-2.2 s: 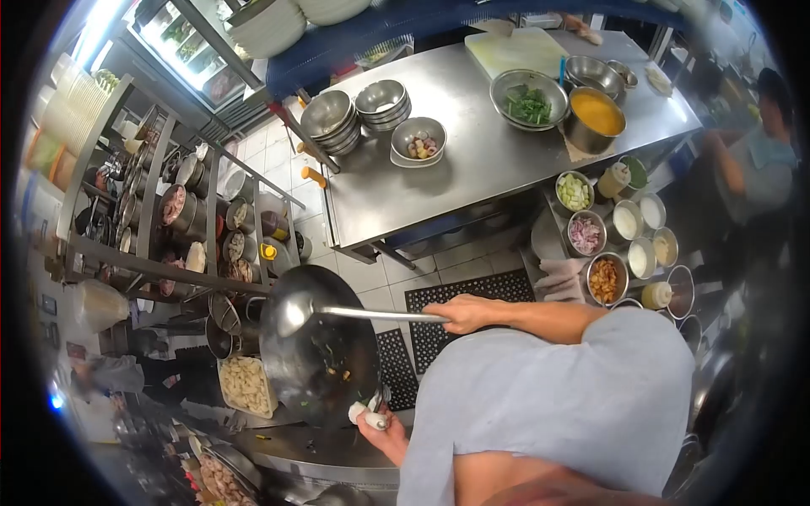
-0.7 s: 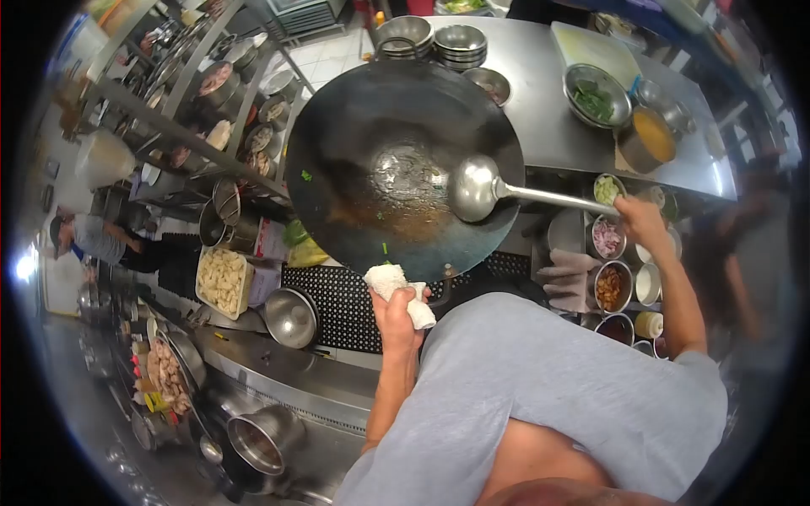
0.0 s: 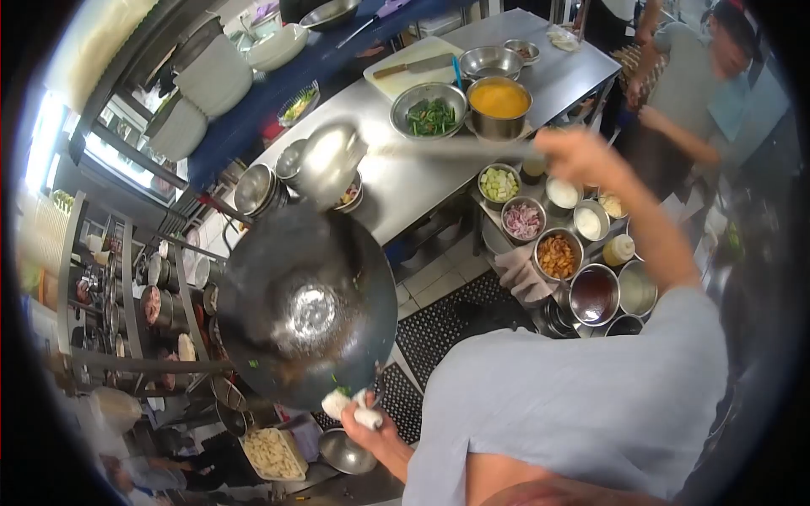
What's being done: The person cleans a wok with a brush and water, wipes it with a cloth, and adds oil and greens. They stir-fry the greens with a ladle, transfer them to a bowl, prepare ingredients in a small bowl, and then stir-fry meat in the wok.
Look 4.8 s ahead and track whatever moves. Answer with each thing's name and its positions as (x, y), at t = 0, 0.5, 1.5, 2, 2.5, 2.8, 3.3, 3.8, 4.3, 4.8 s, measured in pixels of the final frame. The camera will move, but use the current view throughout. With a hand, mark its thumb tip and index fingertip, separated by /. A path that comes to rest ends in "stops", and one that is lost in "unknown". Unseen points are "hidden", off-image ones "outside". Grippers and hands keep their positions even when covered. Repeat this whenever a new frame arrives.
large black wok: (309, 306) (318, 441) outside stops
long steel ladle: (424, 148) (319, 408) outside outside outside outside (647, 427) (618, 404) (608, 417) (616, 417)
white cloth: (351, 409) (391, 490) (594, 487) (589, 434) outside outside (612, 466) (602, 433) (594, 400) (600, 405)
bamboo wok brush: hidden hidden (488, 503) (488, 503) (488, 503) (488, 503) (488, 503) outside outside outside
left hand: (352, 404)/(344, 394) (386, 486)/(382, 482) (590, 495)/(589, 493) (587, 443)/(582, 442) outside outside (598, 466)/(619, 465) (594, 431)/(611, 427) (590, 413)/(597, 401) (621, 397)/(602, 414)
right hand: (558, 166)/(536, 152) (387, 384)/(373, 382) outside outside outside outside outside outside outside outside

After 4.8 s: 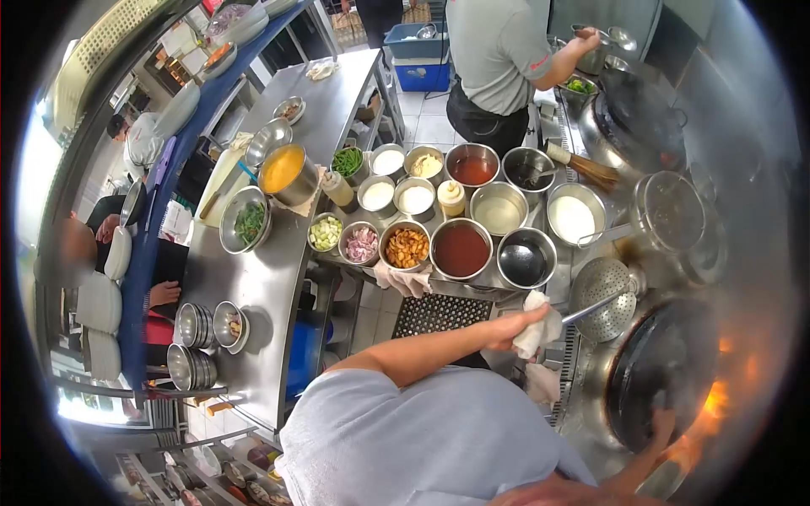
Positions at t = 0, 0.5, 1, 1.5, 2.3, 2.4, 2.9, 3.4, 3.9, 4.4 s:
large black wok: (661, 373) (662, 375) (659, 362) (679, 381) (657, 394) (660, 387) (668, 379) stops
long steel ladle: (586, 310) (584, 309) (584, 309) (584, 309) (584, 309) (584, 309) (584, 309) (584, 309) (584, 309) (596, 324)
white cloth: (538, 325) (628, 386) (628, 350) (688, 370) (627, 377) (626, 375) (631, 376) (576, 391) (441, 367) (434, 341)
bamboo wok brush: (659, 407) (649, 419) (644, 435) (557, 488) (697, 469) hidden (696, 432) (689, 459) (568, 470) (561, 472)
left hand: (546, 304)/(553, 327) (645, 382)/(632, 388) (618, 366)/(624, 357) (683, 379)/(693, 356) (621, 388)/(626, 367) (623, 386)/(624, 366) (629, 386)/(628, 366) (587, 395)/(589, 381) (437, 379)/(458, 359) (433, 351)/(455, 336)
right hand: (655, 409)/(677, 398) (640, 445)/(646, 435) (632, 455)/(634, 452) (548, 490)/(551, 490) (677, 482)/(692, 479) unknown

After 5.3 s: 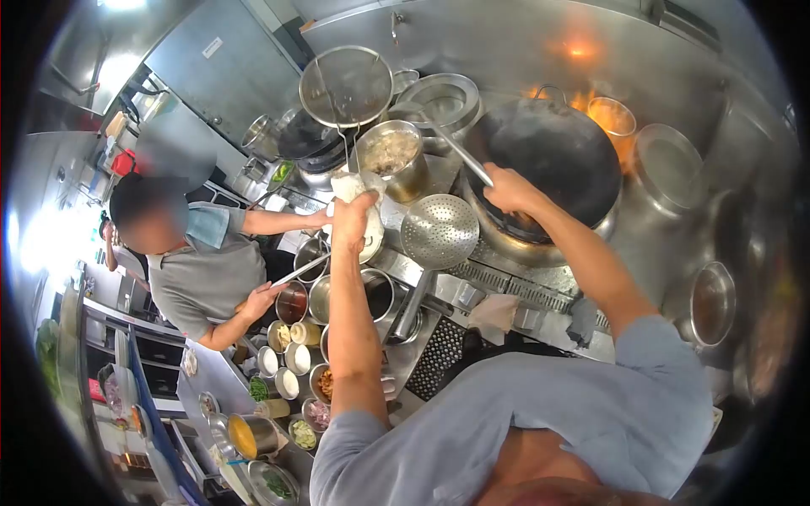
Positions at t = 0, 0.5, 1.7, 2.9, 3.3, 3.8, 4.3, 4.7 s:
long steel ladle: (458, 149) (419, 140) (409, 153) (570, 192) (520, 171) (405, 151) (423, 146) (416, 163)
white cloth: (356, 190) (331, 204) (339, 210) (493, 223) (437, 208) (351, 205) (350, 207) (336, 205)
wire mesh strainer: (346, 87) (343, 67) (323, 114) (510, 119) (448, 54) (361, 71) (355, 82) (342, 81)
meat pieces: (389, 153) (389, 153) (378, 149) (536, 181) (504, 196) stops
left hand: (374, 196)/(374, 187) (343, 205)/(343, 190) (347, 222)/(329, 212) (498, 236)/(484, 220) (443, 223)/(421, 201) (359, 220)/(338, 200) (357, 221)/(337, 205) (347, 217)/(331, 202)
right hand: (490, 192)/(489, 180) (456, 161)/(457, 165) (407, 153)/(410, 158) (582, 243)/(585, 237) (513, 194)/(504, 185) (425, 161)/(427, 152) (453, 143)/(448, 140) (427, 173)/(434, 167)

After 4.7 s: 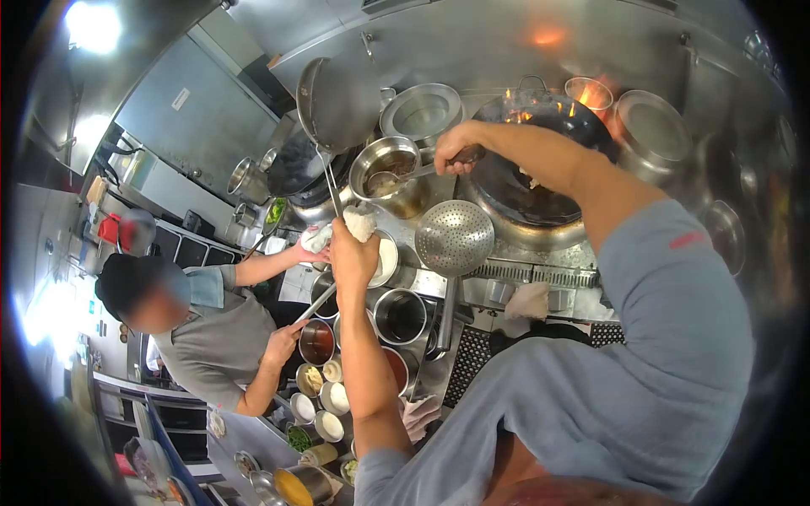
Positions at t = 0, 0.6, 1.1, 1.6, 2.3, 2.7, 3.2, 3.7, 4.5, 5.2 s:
long steel ladle: (421, 172) (408, 177) (419, 160) (492, 142) (545, 142) (423, 167) (402, 171) (403, 171) (565, 172) (607, 169)
white cloth: (358, 224) (355, 225) (370, 222) (448, 218) (490, 188) (377, 190) (349, 217) (351, 225) (384, 235) (543, 223)
wire mesh strainer: (332, 104) (321, 124) (336, 152) (447, 120) (477, 53) (361, 63) (327, 100) (323, 119) (384, 159) (384, 159)
meat pieces: (532, 180) (532, 180) (532, 180) (532, 180) (532, 180) (532, 180) (532, 180) (532, 180) (532, 180) (584, 163)
left hand: (373, 234)/(352, 222) (366, 233)/(346, 225) (383, 230)/(364, 227) (462, 216)/(463, 206) (493, 203)/(472, 182) (382, 205)/(360, 186) (360, 232)/(334, 219) (361, 236)/(338, 227) (394, 233)/(374, 222) (550, 216)/(543, 208)
right hand: (442, 176)/(449, 168) (417, 175)/(422, 180) (425, 159)/(433, 162) (510, 148)/(487, 155) (560, 188)/(551, 174) (448, 185)/(450, 185) (401, 159)/(406, 164) (411, 162)/(415, 169) (579, 185)/(575, 191) (624, 218)/(617, 197)

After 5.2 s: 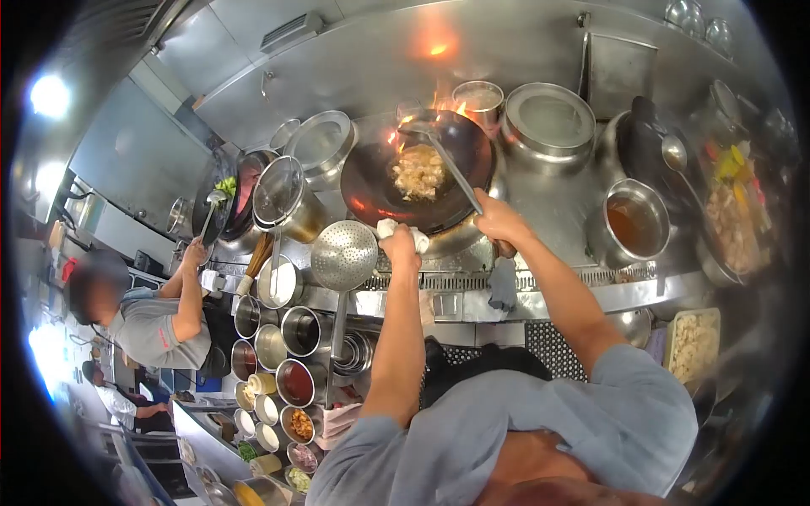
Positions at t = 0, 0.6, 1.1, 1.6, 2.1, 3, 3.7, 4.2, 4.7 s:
long steel ladle: (454, 172) (443, 199) (445, 228) (425, 216) (541, 215) hidden hidden hidden hidden
white cloth: (401, 234) (418, 307) (416, 494) (443, 478) (499, 486) outside outside outside outside
meat pieces: (418, 172) (413, 188) (412, 195) (423, 182) (418, 172) stops
left hand: (407, 227)/(401, 219) (423, 292)/(427, 289) (416, 487)/(415, 482) (451, 474)/(450, 471) (513, 480)/(508, 481) outside outside outside outside
right hand: (478, 218)/(473, 197) (469, 241)/(458, 215) (469, 266)/(460, 249) (453, 244)/(440, 223) (550, 275)/(557, 242) (452, 495)/(441, 493) (346, 486)/(341, 480) (298, 484)/(297, 484) (306, 481)/(305, 482)

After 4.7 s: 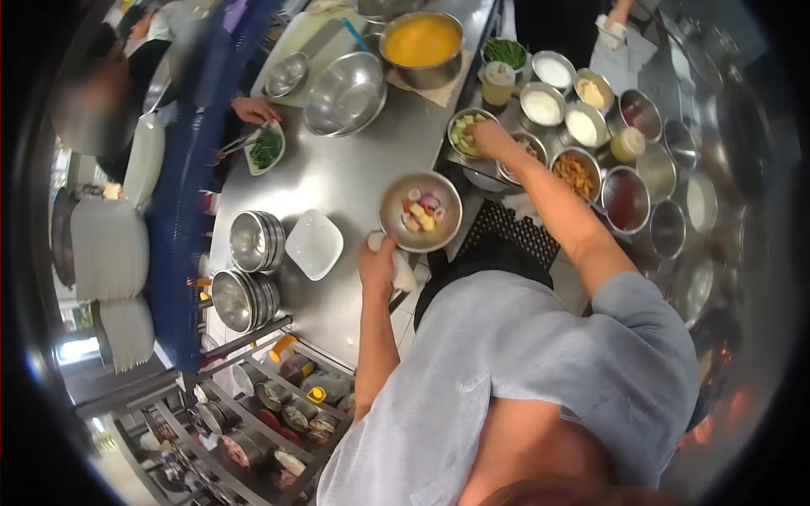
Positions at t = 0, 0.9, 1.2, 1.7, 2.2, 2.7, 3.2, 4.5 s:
white cloth: (395, 262) (422, 243) (441, 245) (449, 244) (450, 244) (488, 217) (422, 245) (345, 301)
small steel bowl of chopped ingredients: (420, 211) (466, 207) (484, 212) (491, 211) (492, 212) (535, 182) (442, 191) (334, 176)
pink towel: (523, 207) (523, 207) (523, 207) (523, 207) (523, 207) (523, 207) (523, 207) (551, 235)
left hand: (392, 238)/(390, 240) (433, 216)/(432, 217) (453, 220)/(450, 223) (462, 221)/(461, 220) (463, 219)/(461, 221) (504, 191)/(503, 193) (421, 217)/(421, 217) (553, 238)/(558, 243)
right hand: (474, 145)/(468, 139) (598, 207)/(599, 204) (586, 208)/(585, 207) (596, 216)/(598, 214) (596, 218)/(594, 217) (593, 231)/(593, 218) (593, 208)/(595, 200) (574, 249)/(566, 241)

